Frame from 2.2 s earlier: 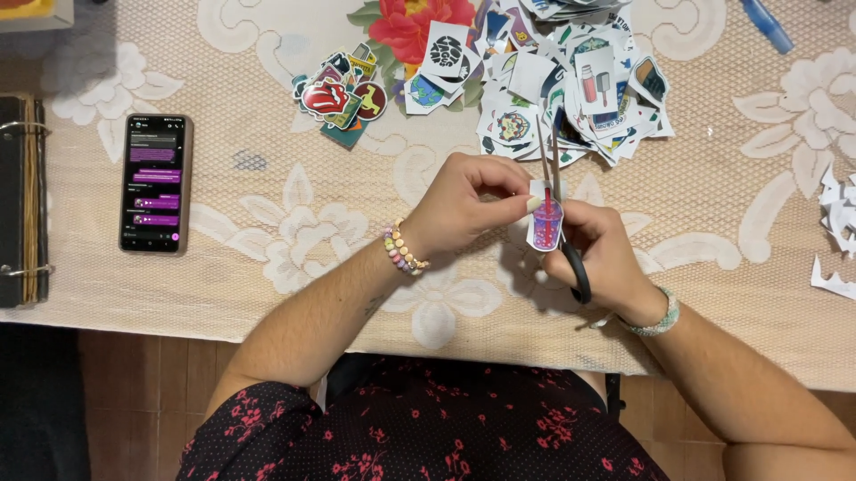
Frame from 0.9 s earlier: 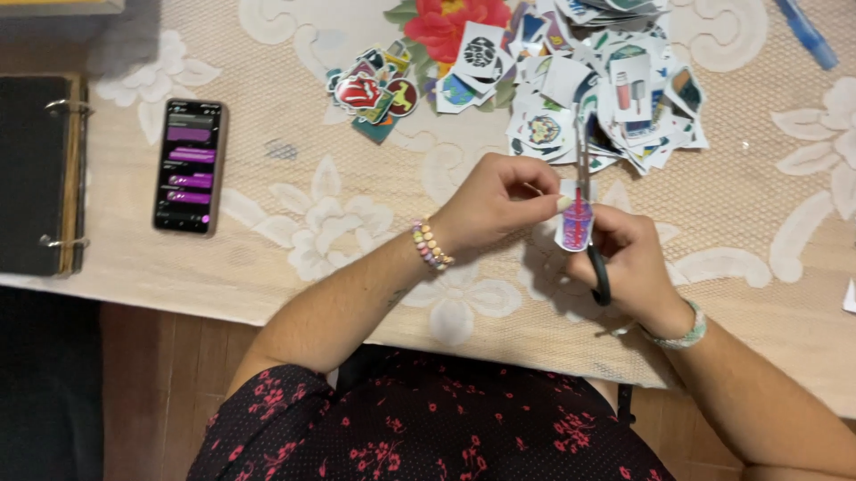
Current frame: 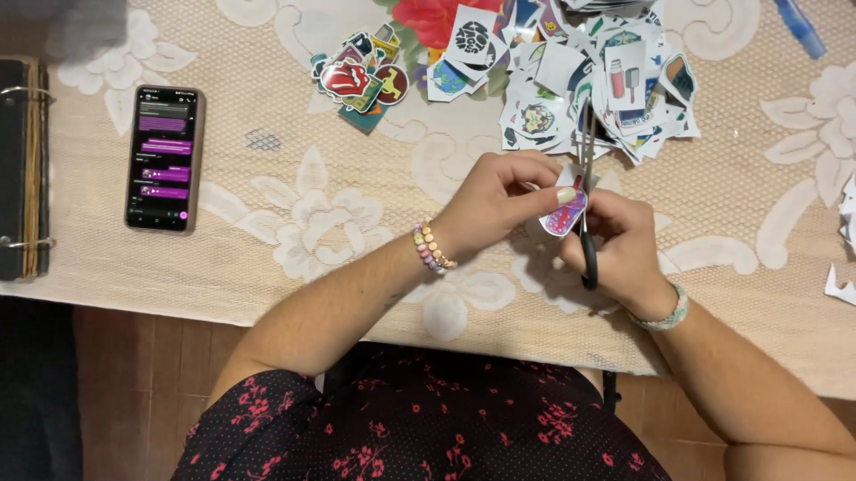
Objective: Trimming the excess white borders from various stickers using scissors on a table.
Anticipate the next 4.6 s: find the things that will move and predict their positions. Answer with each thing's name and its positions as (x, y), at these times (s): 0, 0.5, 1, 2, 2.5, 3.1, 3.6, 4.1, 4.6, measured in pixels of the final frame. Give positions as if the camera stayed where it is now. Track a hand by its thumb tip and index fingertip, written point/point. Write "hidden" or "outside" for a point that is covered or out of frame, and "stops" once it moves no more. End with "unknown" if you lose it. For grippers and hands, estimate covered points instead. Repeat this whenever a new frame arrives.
black-handled scissors: (584, 200) (585, 202) (584, 199) (584, 196) (591, 194) (605, 190) (595, 197) (591, 198) (583, 204)
purple drink cup sticker: (564, 214) (564, 215) (553, 201) (545, 167) (556, 168) (563, 167) (556, 172) stops
left hand: (570, 195)/(565, 202) (571, 200)/(569, 203) (561, 189)/(563, 188) (562, 173)/(556, 168) (564, 178)/(564, 172) (562, 182)/(563, 183) (562, 187)/(558, 183) (558, 185)/(556, 178) (552, 184)/(551, 177)
right hand: (552, 230)/(563, 221) (550, 226)/(564, 225) (556, 234)/(566, 230) (555, 233)/(566, 228) (558, 224)/(571, 219) (573, 229)/(581, 226) (561, 233)/(575, 226) (564, 234)/(577, 229) (553, 241)/(565, 235)

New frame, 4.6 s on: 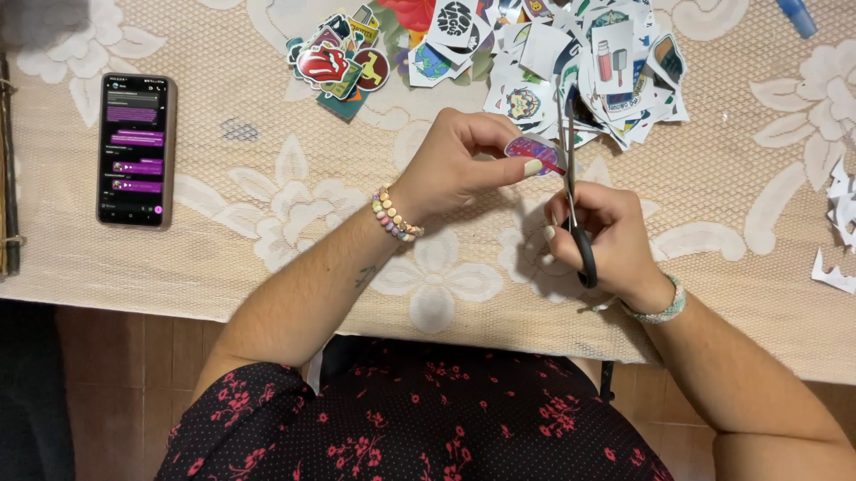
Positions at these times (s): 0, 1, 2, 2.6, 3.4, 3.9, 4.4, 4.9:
black-handled scissors: (570, 190) (556, 202) (558, 203) (564, 203) (560, 203) (561, 201) (566, 197) (569, 190)
right hand: (539, 228)/(552, 222) (531, 242)/(545, 236) (529, 243)/(540, 235) (535, 240)/(545, 230) (528, 242)/(540, 231) (534, 239)/(546, 229) (536, 233)/(549, 223) (536, 226)/(550, 220)

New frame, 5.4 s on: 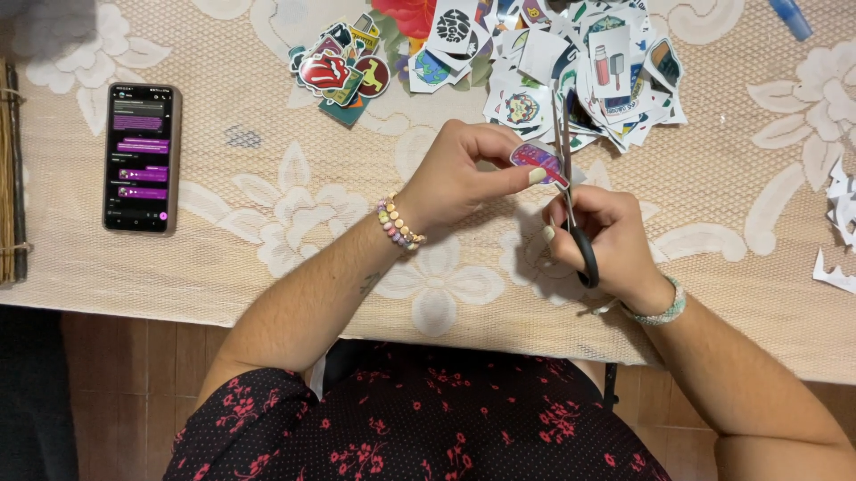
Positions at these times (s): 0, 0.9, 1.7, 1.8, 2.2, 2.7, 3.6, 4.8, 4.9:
black-handled scissors: (567, 190) (580, 188) (571, 203) (571, 207) (572, 215) (573, 225) (574, 220) (568, 202) (567, 201)
purple drink cup sticker: (538, 164) (555, 145) (542, 167) (544, 171) (546, 181) (549, 185) (550, 190) (549, 176) (551, 176)
left hand: (542, 179)/(542, 172) (562, 148)/(568, 144) (559, 166)/(557, 170) (556, 174)/(554, 177) (557, 181)/(556, 184) (554, 193)/(553, 187) (550, 182)/(551, 171) (545, 177)/(545, 184) (546, 179)/(546, 188)
right hand: (537, 230)/(549, 225) (537, 223)/(552, 219) (530, 235)/(545, 229) (533, 241)/(547, 234) (538, 252)/(549, 247) (541, 265)/(550, 259) (533, 264)/(546, 257) (532, 237)/(544, 233) (533, 238)/(545, 234)

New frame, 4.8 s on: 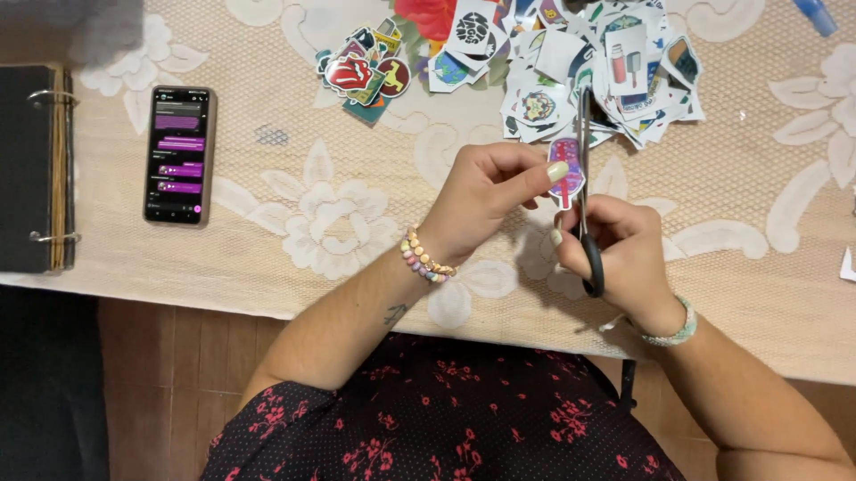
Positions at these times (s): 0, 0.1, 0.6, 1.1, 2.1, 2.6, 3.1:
black-handled scissors: (583, 198) (583, 198) (584, 203) (598, 207) (697, 233) (726, 226) (720, 224)
purple drink cup sticker: (564, 171) (566, 171) (569, 188) (586, 199) (712, 222) (752, 206) (735, 201)
left hand: (560, 172)/(561, 179) (561, 173)/(561, 183) (565, 188)/(561, 198) (580, 197)/(576, 209) (695, 221)/(686, 230) (727, 208)/(720, 217) (710, 202)/(709, 212)
right hand: (548, 232)/(560, 229) (548, 234)/(560, 230) (549, 235)/(563, 233) (567, 240)/(577, 241) (652, 256)/(666, 259) (681, 251)/(693, 253) (678, 254)/(690, 252)

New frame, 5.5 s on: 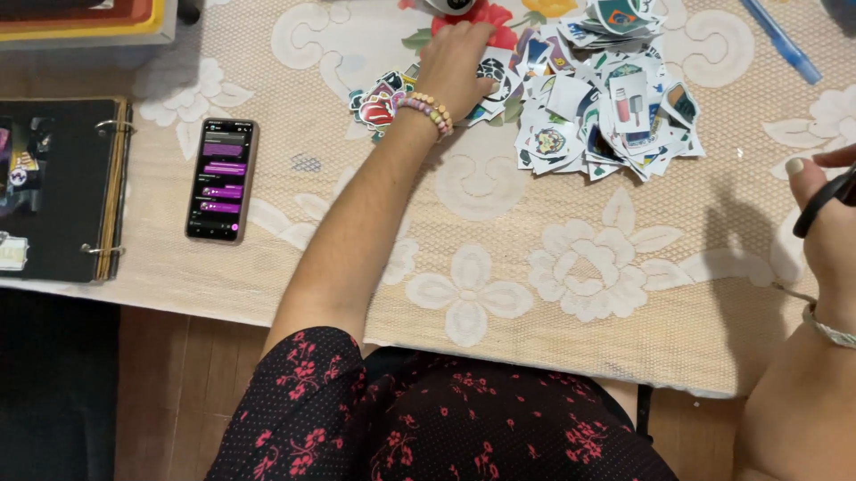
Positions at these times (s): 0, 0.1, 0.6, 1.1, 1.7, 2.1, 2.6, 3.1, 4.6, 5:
black-handled scissors: (832, 194) (814, 191) (677, 162) (636, 156) (578, 256) (582, 247) (581, 244) (592, 244) (601, 262) (604, 244)
white sticker with round black lettering: (492, 72) (492, 72) (529, 131) (550, 193) (557, 213) (558, 222) (556, 222) (566, 225) (571, 238) (573, 217)
left hand: (496, 85)/(492, 41) (488, 82)/(496, 31) (527, 124)/(535, 108) (556, 185)/(556, 178) (559, 193)/(560, 200) (561, 206)/(560, 214) (563, 200)/(561, 207) (577, 206)/(571, 214) (579, 225)/(576, 229) (583, 218)/(587, 203)
right hand: (799, 157)/(813, 171) (777, 157)/(796, 166) (616, 196)/(637, 174) (564, 187)/(594, 184) (530, 286)/(552, 279) (529, 276)/(553, 276) (537, 271)/(556, 277) (553, 269)/(570, 272) (564, 292)/(589, 299) (569, 272)/(583, 277)

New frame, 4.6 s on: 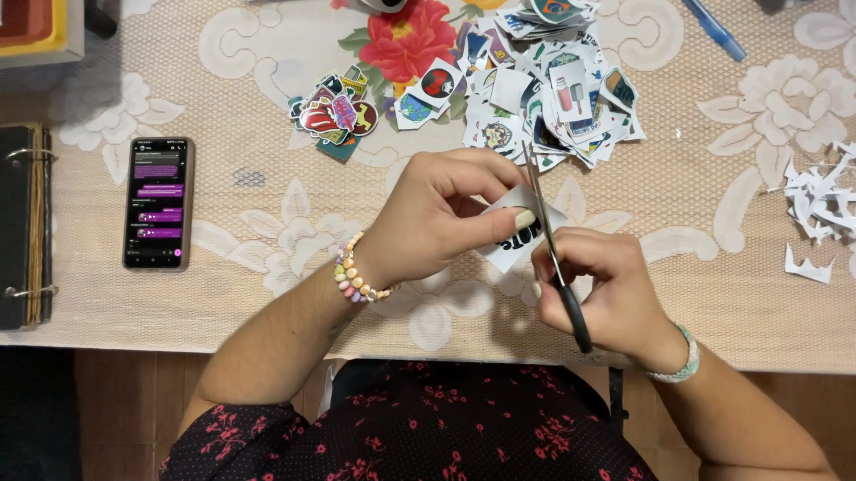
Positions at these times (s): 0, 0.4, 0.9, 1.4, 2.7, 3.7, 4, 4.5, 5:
black-handled scissors: (551, 249) (554, 230) (530, 216) (529, 219) (532, 201) (527, 199) (527, 204) (528, 205) (522, 198)
white sticker with round black lettering: (519, 227) (517, 207) (489, 186) (489, 187) (489, 180) (474, 179) (468, 180) stops
left hand: (523, 214)/(521, 218) (526, 206)/(529, 191) (504, 190)/(488, 218) (508, 191)/(496, 230) (497, 185)/(456, 215) (477, 183)/(471, 210) (470, 183)/(433, 205) (469, 184)/(426, 200) (468, 181)/(454, 208)
right hand: (519, 282)/(543, 287) (524, 261)/(538, 264) (500, 248)/(510, 255) (499, 252)/(511, 255) (508, 231)/(517, 232) (510, 238)/(516, 235) (512, 240)/(515, 236) (507, 237)/(517, 241) (499, 235)/(513, 237)

